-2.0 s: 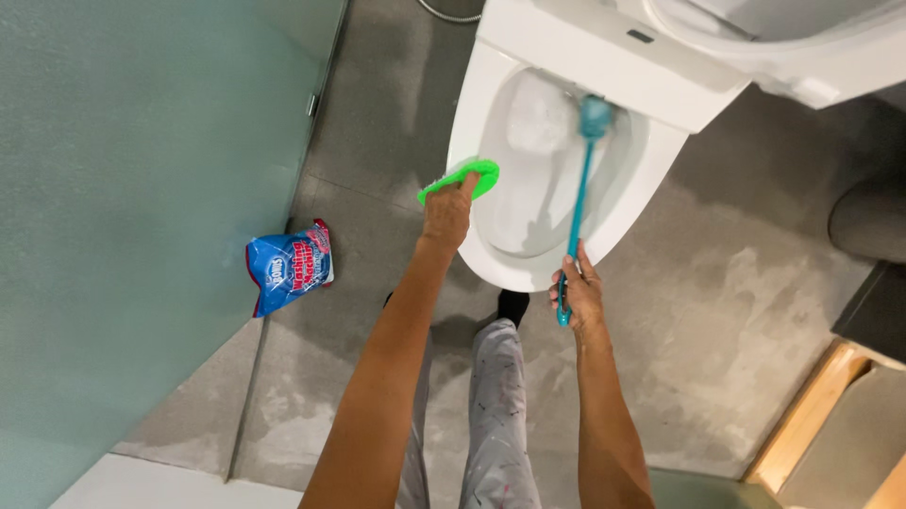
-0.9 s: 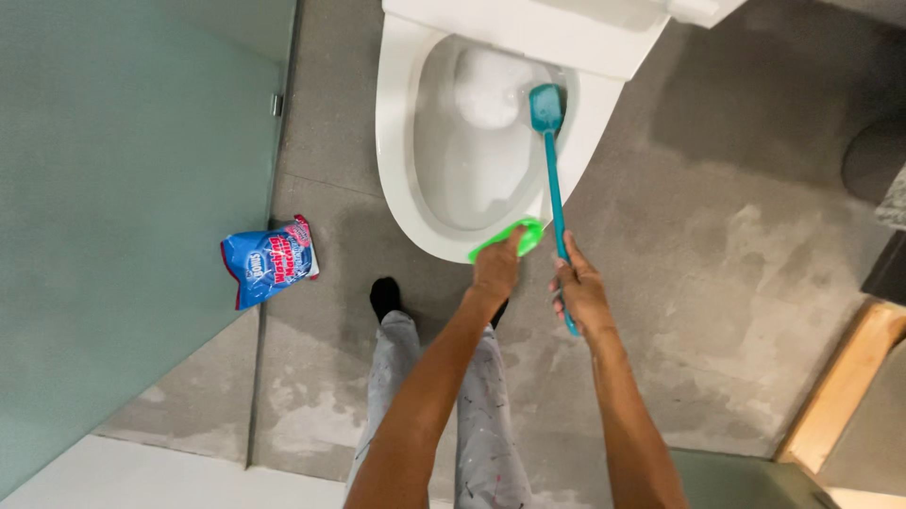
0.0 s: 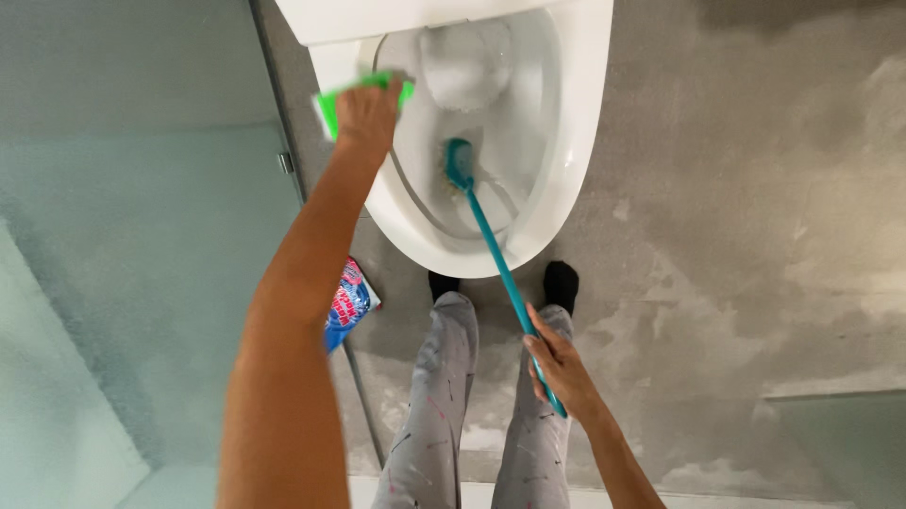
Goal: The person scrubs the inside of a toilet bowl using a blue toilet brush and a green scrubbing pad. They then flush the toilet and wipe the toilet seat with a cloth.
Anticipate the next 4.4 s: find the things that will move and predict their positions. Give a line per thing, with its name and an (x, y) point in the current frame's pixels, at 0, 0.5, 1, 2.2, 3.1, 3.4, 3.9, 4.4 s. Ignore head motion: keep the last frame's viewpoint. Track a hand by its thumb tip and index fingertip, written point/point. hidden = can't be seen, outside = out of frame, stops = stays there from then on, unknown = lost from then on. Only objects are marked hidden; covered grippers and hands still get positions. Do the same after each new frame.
teal long-handled toilet brush: (503, 269) (534, 263) (529, 255) (479, 289) (467, 281) (499, 315) (596, 223) (587, 208)
green scrub brush: (362, 102) (395, 142) (358, 121) (520, 194) (538, 112) (513, 147) (495, 207) (450, 203)
left hand: (383, 125)/(393, 86) (413, 142)/(415, 130) (375, 137)/(380, 128) (526, 169)/(525, 169) (536, 121)/(527, 92) (503, 160)/(511, 131) (510, 200)/(502, 186) (470, 183)/(459, 197)
right hand: (527, 347)/(530, 314) (553, 341)/(557, 309) (561, 346)/(564, 316) (508, 388)/(513, 349) (491, 395)/(496, 355) (564, 420)/(533, 372) (618, 354)/(631, 303) (613, 337)/(627, 288)

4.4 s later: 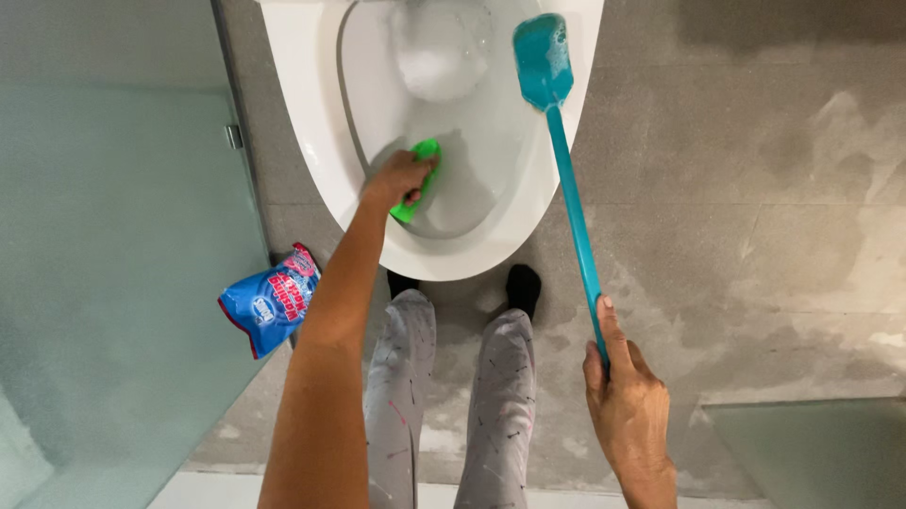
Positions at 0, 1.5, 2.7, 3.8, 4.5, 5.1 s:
teal long-handled toilet brush: (572, 205) (553, 211) (588, 185) (591, 187) (592, 193) (570, 208)
green scrub brush: (416, 180) (417, 160) (493, 231) (351, 147) (369, 77) (426, 196)
left hand: (440, 158)/(427, 173) (431, 174)/(431, 155) (498, 238)/(510, 218) (368, 150)/(377, 137) (408, 84)/(404, 67) (466, 184)/(462, 171)
right hand: (591, 350)/(611, 299) (581, 337)/(591, 293) (634, 305)/(639, 259) (615, 310)/(632, 266) (608, 328)/(628, 285) (589, 332)/(605, 287)

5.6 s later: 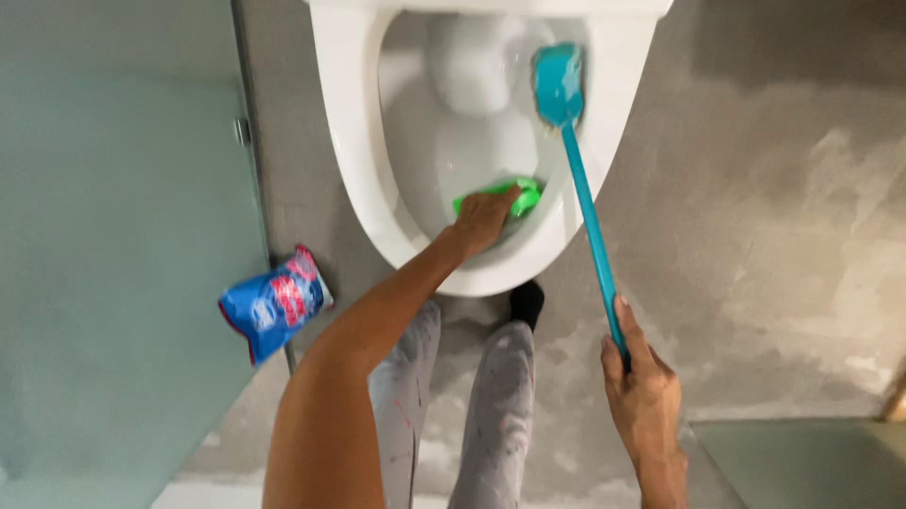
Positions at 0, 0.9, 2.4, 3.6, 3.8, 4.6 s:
teal long-handled toilet brush: (587, 209) (573, 220) (410, 165) (502, 198) (551, 148) (495, 211)
green scrub brush: (501, 198) (430, 171) (329, 206) (411, 254) (422, 255) (432, 228)
left hand: (509, 211)/(520, 190) (446, 166)/(450, 154) (316, 190)/(319, 186) (400, 237)/(401, 236) (412, 235)/(413, 236) (426, 215)/(423, 223)
right hand: (608, 346)/(626, 301) (598, 336)/(610, 292) (406, 224)/(427, 184) (549, 291)/(535, 238) (604, 229)/(583, 175) (515, 265)/(510, 214)

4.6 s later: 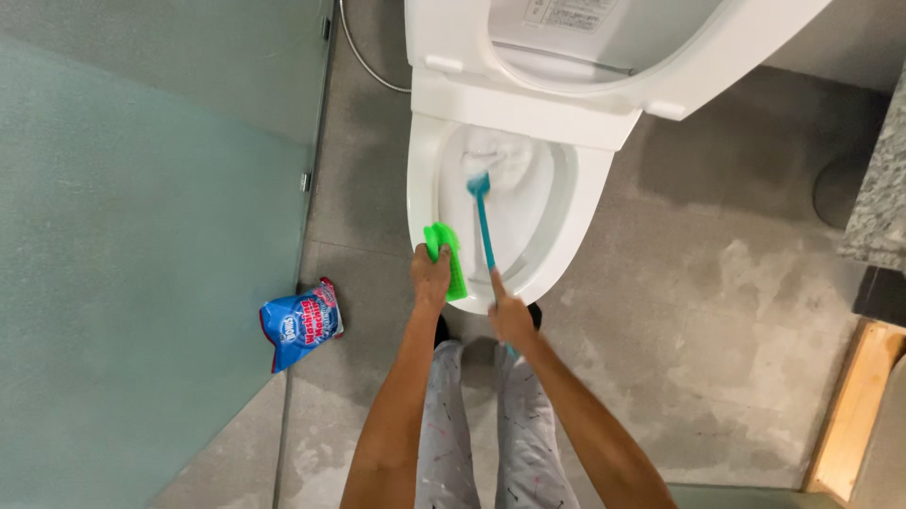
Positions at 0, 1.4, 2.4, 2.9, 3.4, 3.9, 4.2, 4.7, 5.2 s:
teal long-handled toilet brush: (490, 259) (518, 245) (489, 295) (478, 261) (481, 216) (499, 210) (496, 229) (503, 251) (521, 242)
green scrub brush: (446, 260) (438, 255) (443, 246) (441, 250) (440, 247) (432, 237) (443, 246) (495, 253) (520, 240)
left hand: (445, 250)/(439, 256) (437, 241)/(432, 247) (441, 237)/(438, 245) (445, 244)/(436, 250) (445, 243)/(432, 246) (447, 243)/(435, 242) (454, 239)/(446, 233) (493, 251)/(495, 250) (512, 209)/(508, 203)
right hand: (498, 301)/(500, 261) (538, 309)/(535, 270) (524, 350)/(512, 309) (507, 325)/(502, 285) (485, 260)/(493, 225) (493, 240)/(509, 219) (496, 255)/(505, 238) (491, 272)/(487, 271) (522, 251)/(516, 252)

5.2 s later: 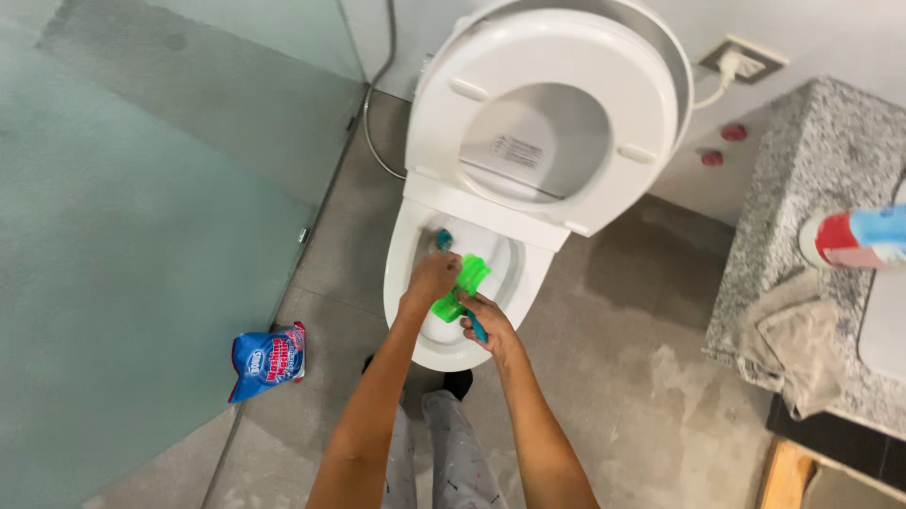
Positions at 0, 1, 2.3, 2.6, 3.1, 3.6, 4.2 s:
teal long-handled toilet brush: (462, 288) (420, 244) (431, 261) (432, 256) (440, 260) (450, 269) (421, 298)
green scrub brush: (462, 287) (423, 254) (430, 276) (430, 273) (438, 279) (441, 285) (407, 304)
chrome flush lever: hidden (399, 70) (421, 83) (411, 70) hidden hidden hidden
left hand: (457, 263)/(456, 259) (385, 108)/(383, 102) (418, 97)/(417, 91) (411, 95)/(408, 86) (373, 104)/(363, 93) (400, 273)/(401, 264) (411, 320)/(407, 314)
right hand: (461, 295)/(458, 296) (424, 258)/(424, 267) (431, 281)/(427, 291) (429, 280)/(428, 288) (440, 290)/(440, 297) (437, 296)/(436, 300) (415, 338)/(419, 313)

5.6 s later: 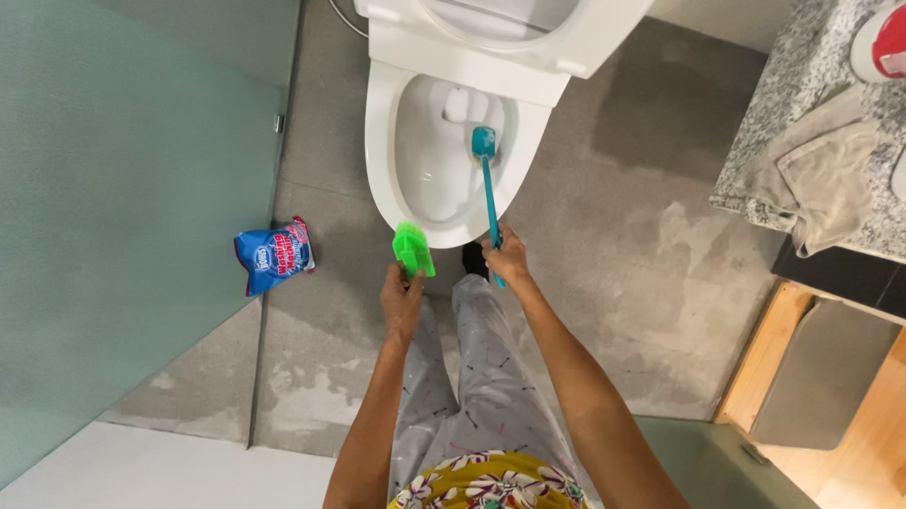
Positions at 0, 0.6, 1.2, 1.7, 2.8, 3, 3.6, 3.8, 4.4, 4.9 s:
teal long-handled toilet brush: (491, 205) (473, 201) (442, 188) (468, 153) (506, 149) (503, 201) (447, 179) (454, 159) (455, 129) (448, 187)
green scrub brush: (413, 252) (412, 230) (391, 218) (397, 214) (393, 207) (389, 210) (387, 213) (389, 216) stops
left hand: (422, 270)/(415, 268) (420, 252)/(413, 248) (394, 238)/(388, 231) (399, 231)/(395, 228) (392, 223)/(389, 219) (387, 219)/(381, 211) (388, 226)/(387, 226) (389, 225)/(388, 226) (397, 224)/(395, 221) (391, 225)/(387, 219)
right hand: (489, 250)/(499, 222) (476, 246)/(491, 218) (438, 235)/(452, 215) (479, 194)/(478, 162) (535, 212)/(520, 183) (505, 285)/(504, 246) (440, 240)/(451, 199) (438, 197)/(461, 174) (461, 154)/(469, 152) (457, 236)/(453, 194)

